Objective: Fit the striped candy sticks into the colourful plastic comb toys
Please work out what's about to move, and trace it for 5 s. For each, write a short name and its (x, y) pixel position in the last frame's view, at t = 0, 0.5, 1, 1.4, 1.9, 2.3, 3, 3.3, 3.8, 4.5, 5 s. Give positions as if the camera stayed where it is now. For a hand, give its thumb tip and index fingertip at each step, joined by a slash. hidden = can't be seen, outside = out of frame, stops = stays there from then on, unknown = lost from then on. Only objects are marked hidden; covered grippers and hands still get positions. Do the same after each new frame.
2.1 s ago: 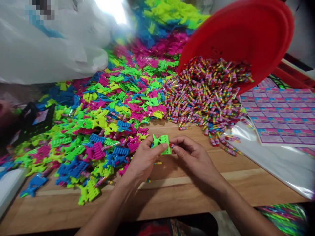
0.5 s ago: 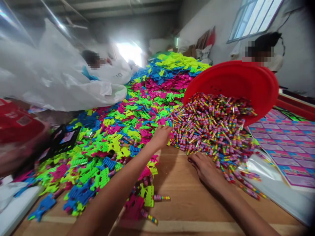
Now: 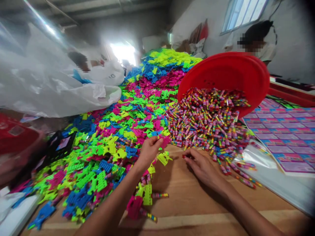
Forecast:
pink plastic comb toy: (163, 141) (169, 161) (151, 170) (153, 176) (155, 179) (156, 181) (126, 188) (110, 192) stops
striped candy stick: (187, 155) (180, 163) (173, 170) (168, 177) (168, 179) (167, 185) hidden hidden hidden hidden hidden
yellow plastic comb toy: (164, 157) (164, 157) (164, 157) (164, 157) (164, 157) (164, 157) (164, 157) (170, 162) (168, 166) (164, 173) (160, 175)
striped candy stick: hidden hidden hidden hidden hidden hidden hidden hidden (184, 166) (176, 177) (171, 181)
left hand: (166, 139)/(164, 147) (169, 156)/(174, 157) (158, 170)/(157, 164) (161, 173)/(158, 168) (162, 176)/(160, 171) (165, 179)/(162, 177) (131, 165)/(128, 154) (169, 166)/(165, 161) unknown
right hand: (186, 157)/(184, 159) (179, 164)/(173, 160) (171, 176)/(161, 163) (168, 179)/(164, 175) (169, 179)/(161, 176) (170, 183)/(164, 185) (190, 144)/(187, 144) (188, 150)/(187, 146) (184, 171)/(179, 166) (177, 179)/(170, 176) (174, 183)/(166, 179)

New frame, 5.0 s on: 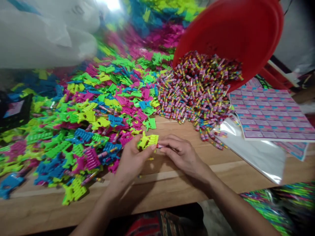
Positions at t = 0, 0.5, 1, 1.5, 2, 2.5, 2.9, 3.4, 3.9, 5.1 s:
green plastic comb toy: (150, 123) (150, 123) (152, 123) (158, 133) (162, 136) (157, 137) (158, 140) (155, 140) (152, 142) (151, 147)
striped candy stick: hidden hidden (178, 126) (171, 129) (170, 135) (168, 139) (169, 142) (165, 141) stops
left hand: (158, 144)/(151, 140) (129, 126)/(125, 116) (151, 125)/(145, 120) (151, 134)/(163, 127) (165, 136)/(164, 133) (165, 137)/(162, 132) (167, 141)/(162, 136) (162, 139)/(159, 136) (159, 142)/(153, 142) (162, 148)/(158, 142)

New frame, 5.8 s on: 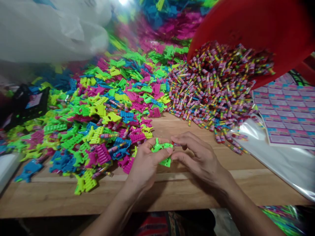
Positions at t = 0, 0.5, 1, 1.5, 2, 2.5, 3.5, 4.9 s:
green plastic comb toy: (163, 151) (166, 147) (160, 143) (159, 145) (159, 146) (158, 148) (155, 153) hidden
striped candy stick: (175, 144) (181, 141) (176, 157) (173, 158) (174, 156) (171, 158) (169, 157) hidden
left hand: (176, 148)/(170, 143) (176, 142)/(170, 137) (170, 134)/(162, 134) (168, 139)/(163, 140) (167, 140)/(163, 141) (168, 143)/(162, 145) (162, 147)/(159, 149) (133, 121)/(128, 107)
right hand: (173, 154)/(169, 142) (181, 147)/(173, 138) (176, 160)/(166, 149) (176, 159)/(165, 155) (174, 158)/(168, 153) (174, 160)/(163, 153) (169, 160)/(161, 153) (190, 120)/(188, 121)

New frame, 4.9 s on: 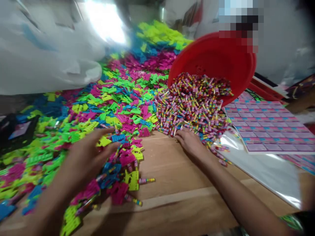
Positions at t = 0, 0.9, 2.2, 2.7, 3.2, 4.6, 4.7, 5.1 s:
pink plastic comb toy: (144, 132) (149, 136) (152, 149) (150, 147) hidden hidden hidden hidden
striped candy stick: hidden (171, 143) (160, 151) (159, 151) hidden hidden hidden hidden
blue plastic comb toy: hidden hidden (148, 126) (148, 126) (148, 126) (160, 143) stops
left hand: (121, 145)/(116, 132) (146, 138)/(146, 134) (159, 148)/(155, 146) (158, 148)/(154, 147) (132, 132)/(126, 122) (168, 146)/(164, 143) stops
right hand: (177, 136)/(176, 137) (172, 145)/(169, 146) (160, 151)/(158, 152) (161, 151)/(160, 151) (180, 137)/(178, 135) (167, 143)/(164, 141) stops

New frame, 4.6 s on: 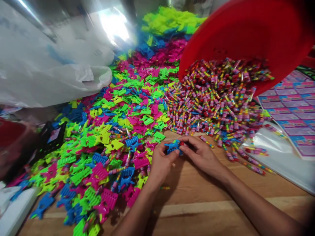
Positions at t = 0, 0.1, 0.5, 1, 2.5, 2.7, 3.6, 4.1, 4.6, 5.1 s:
blue plastic comb toy: (173, 147) (172, 147) (174, 146) (170, 144) (171, 143) (170, 144) (171, 146) (139, 149) (101, 152) (101, 152)
green plastic comb toy: (158, 137) (158, 137) (158, 137) (158, 137) (158, 137) (158, 137) (158, 137) (158, 137) (163, 137) (174, 145)
left hand: (182, 150)/(177, 145) (181, 150)/(177, 146) (183, 150)/(177, 147) (179, 146)/(173, 144) (176, 144)/(167, 137) (176, 143)/(169, 139) (180, 146)/(175, 145) unknown
right hand: (180, 146)/(177, 144) (180, 147)/(177, 143) (182, 145)/(178, 142) (181, 146)/(177, 144) (182, 145)/(175, 142) (181, 146)/(176, 140) (181, 149)/(177, 151) (204, 135)/(201, 136) (195, 137)/(192, 135) (183, 144)/(178, 142)

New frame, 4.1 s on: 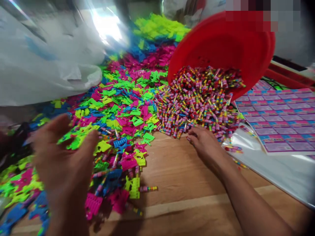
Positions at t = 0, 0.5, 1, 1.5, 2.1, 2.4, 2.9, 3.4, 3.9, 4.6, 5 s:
blue plastic comb toy: (127, 150) (85, 154) (85, 154) (85, 154) (85, 154) (85, 154) (85, 154) hidden hidden hidden hidden
green plastic comb toy: (147, 138) (151, 138) (161, 145) (160, 144) (157, 146) (157, 148) (154, 144) hidden hidden hidden hidden
striped candy stick: hidden hidden (169, 142) (169, 141) (168, 145) (167, 148) (165, 150) hidden hidden hidden hidden
right hand: (189, 135)/(187, 136) (182, 137)/(179, 135) (169, 143)/(165, 142) (169, 143)/(166, 141) (166, 148)/(162, 144) (167, 151)/(165, 148) (168, 148)/(164, 147) (181, 137)/(176, 134) (178, 136)/(178, 138) (180, 137)/(180, 135) (181, 138)/(180, 134)

